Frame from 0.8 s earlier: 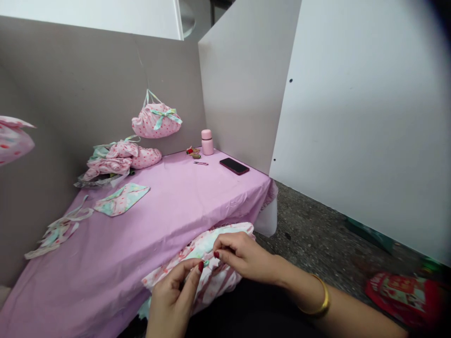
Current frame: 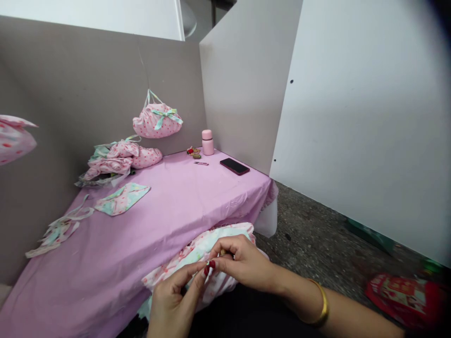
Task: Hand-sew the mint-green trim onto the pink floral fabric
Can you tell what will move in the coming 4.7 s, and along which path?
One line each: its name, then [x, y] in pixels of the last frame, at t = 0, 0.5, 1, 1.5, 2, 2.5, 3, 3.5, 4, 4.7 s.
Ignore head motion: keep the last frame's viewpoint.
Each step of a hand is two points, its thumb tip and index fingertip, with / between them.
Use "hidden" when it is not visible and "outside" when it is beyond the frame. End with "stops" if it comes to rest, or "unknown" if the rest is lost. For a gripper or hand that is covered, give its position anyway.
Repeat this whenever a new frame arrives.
left hand: [207, 271]/[212, 267] [202, 265]/[205, 261] [206, 267]/[207, 265] [208, 269]/[208, 272] [209, 269]/[211, 265] [203, 272]/[208, 263] [203, 274]/[208, 263] [204, 277]/[209, 265] stops
right hand: [209, 264]/[210, 267] [208, 278]/[212, 279] [218, 228]/[221, 233] [211, 249]/[219, 255] [213, 242]/[214, 247] [216, 253]/[220, 260] [218, 254]/[219, 262] stops

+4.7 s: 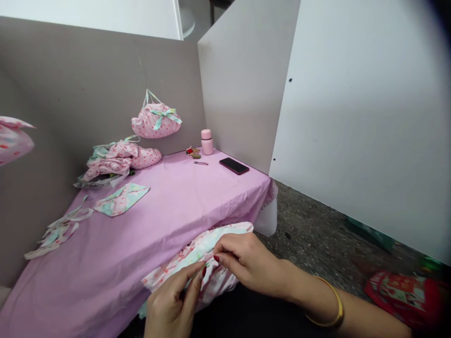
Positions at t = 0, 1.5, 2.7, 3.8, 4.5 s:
left hand: [201, 276]/[205, 266] [201, 275]/[206, 268] [204, 273]/[208, 270] [199, 265]/[198, 275] [197, 265]/[199, 273]
right hand: [218, 255]/[216, 262] [218, 256]/[216, 263] [209, 269]/[206, 273] [208, 269]/[203, 272] [208, 273]/[198, 277]

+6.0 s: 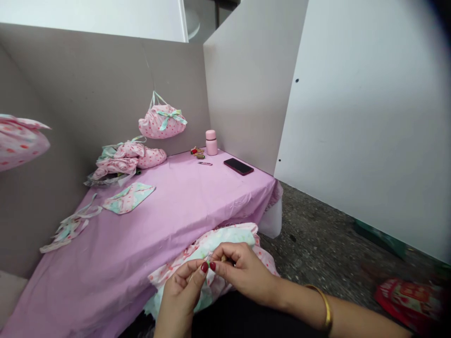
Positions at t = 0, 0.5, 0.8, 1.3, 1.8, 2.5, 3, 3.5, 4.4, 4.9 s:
pink floral fabric with mint trim: [209, 258] [209, 261] [209, 261] [209, 261] [210, 261] [210, 263] [210, 263] [209, 259] [210, 263] [219, 263]
sewing needle with thread: [211, 262] [212, 260] [210, 263] [210, 264] [210, 264] [208, 263] [209, 263] [208, 267] [202, 234] [255, 157]
left hand: [211, 265]/[211, 266] [207, 270]/[209, 266] [204, 269]/[205, 263] [204, 270]/[205, 263] [201, 269]/[202, 262] [202, 273]/[202, 262] [202, 273]/[202, 264] [203, 277]/[206, 270] [198, 260]/[202, 253] [196, 254]/[200, 249]
right hand: [210, 262]/[213, 270] [212, 259]/[213, 268] [216, 264]/[210, 271] [215, 266]/[204, 273] [215, 266]/[204, 273] [217, 268]/[196, 263] [216, 268]/[198, 264] [207, 272]/[196, 253] [198, 226]/[203, 232] [254, 156]/[259, 160]

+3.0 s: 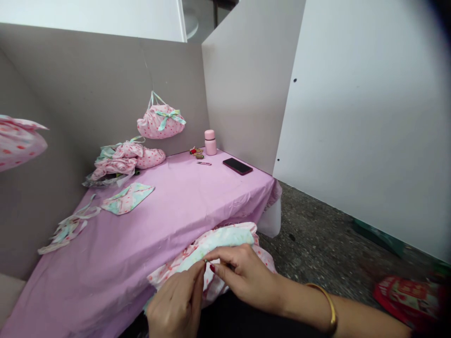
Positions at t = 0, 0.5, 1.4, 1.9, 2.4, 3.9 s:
sewing needle with thread: [208, 263] [207, 267] [201, 234] [254, 157] [211, 220] [202, 242]
left hand: [201, 273]/[201, 264] [202, 277]/[205, 269] [198, 260]/[201, 253] [196, 254]/[200, 248] [191, 258]/[195, 252] [191, 261]/[194, 257]
right hand: [215, 267]/[197, 264] [206, 271]/[195, 253] [197, 226]/[202, 231] [252, 155]/[258, 159] [208, 223]/[200, 219] [206, 236]/[203, 244]

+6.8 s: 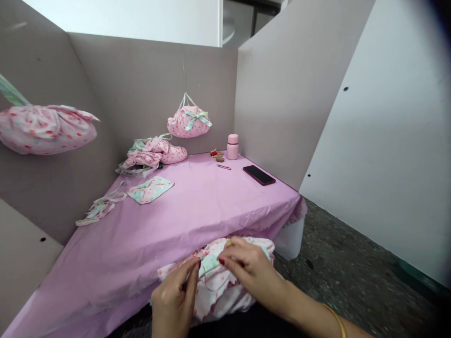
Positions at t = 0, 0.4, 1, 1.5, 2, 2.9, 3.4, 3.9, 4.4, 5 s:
pink floral fabric with mint trim: [220, 279] [221, 280] [226, 277] [227, 278] [220, 281] [221, 280] [217, 283] [211, 285] stops
sewing needle with thread: [200, 264] [217, 251] [259, 183] [270, 179] [217, 250] [326, 158] [201, 256] [198, 263] [202, 263] [200, 266]
left hand: [198, 271]/[200, 260] [204, 276]/[206, 265] [196, 271]/[197, 259] [191, 269]/[196, 258] [179, 266]/[182, 255] [175, 268]/[179, 260] [190, 271]/[195, 261] [193, 271]/[196, 256] [194, 272]/[199, 264] [194, 271]/[198, 261]
right hand: [219, 262]/[216, 271] [206, 253]/[207, 260] [255, 175]/[261, 180] [271, 181]/[273, 180] [216, 255]/[220, 262] [321, 153]/[318, 163] [203, 257]/[203, 253] [200, 266]/[193, 271] [203, 262]/[200, 262] [203, 269]/[197, 275]

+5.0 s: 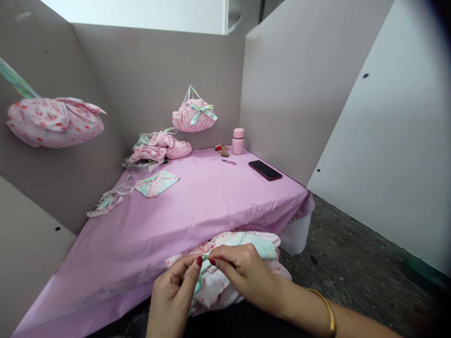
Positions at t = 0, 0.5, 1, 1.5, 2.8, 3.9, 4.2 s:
pink floral fabric with mint trim: [217, 275] [217, 274] [217, 274] [221, 278] [224, 256] [231, 270] [229, 274]
sewing needle with thread: [209, 257] [208, 258] [207, 259] [208, 262] [204, 271] [276, 173] [216, 248]
left hand: [202, 262]/[207, 253] [203, 265]/[207, 254] [203, 268]/[206, 264] [206, 274]/[210, 266] [199, 253]/[199, 257] [206, 266]/[208, 268] [207, 267]/[209, 270]
right hand: [212, 260]/[205, 266] [215, 261]/[201, 257] [215, 263]/[204, 262] [207, 258]/[194, 249] [212, 263]/[208, 272] [266, 166]/[265, 170] [214, 251]/[218, 257]

